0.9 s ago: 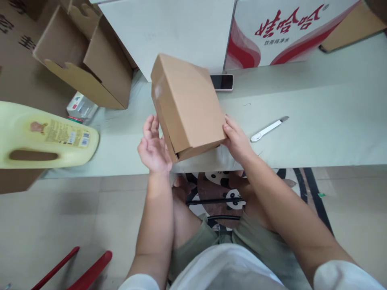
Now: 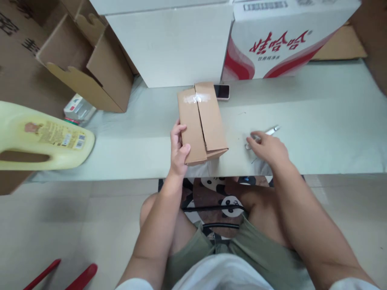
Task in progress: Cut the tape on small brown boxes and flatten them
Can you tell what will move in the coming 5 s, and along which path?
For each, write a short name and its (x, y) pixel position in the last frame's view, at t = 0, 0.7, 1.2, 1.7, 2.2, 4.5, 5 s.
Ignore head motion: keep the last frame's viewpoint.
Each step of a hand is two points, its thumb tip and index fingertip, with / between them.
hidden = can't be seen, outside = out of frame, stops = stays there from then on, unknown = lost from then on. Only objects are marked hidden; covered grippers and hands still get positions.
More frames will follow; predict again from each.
small brown cardboard box: (202, 122) (226, 135) (223, 137) (217, 129) (220, 124) (224, 180) (226, 173)
white utility knife: (264, 136) (259, 127) (235, 131) (266, 127) (273, 117) stops
left hand: (189, 148)/(184, 128) (225, 159)/(222, 143) (228, 158)/(222, 143) (203, 154)/(202, 139) (183, 139)/(184, 126) (197, 151)/(195, 146) (186, 143)/(189, 143)
right hand: (248, 138)/(251, 135) (253, 136)/(250, 121) (235, 138)/(231, 127) (254, 135)/(259, 121) (251, 146)/(246, 130) (259, 133)/(255, 142) (264, 122)/(256, 130)

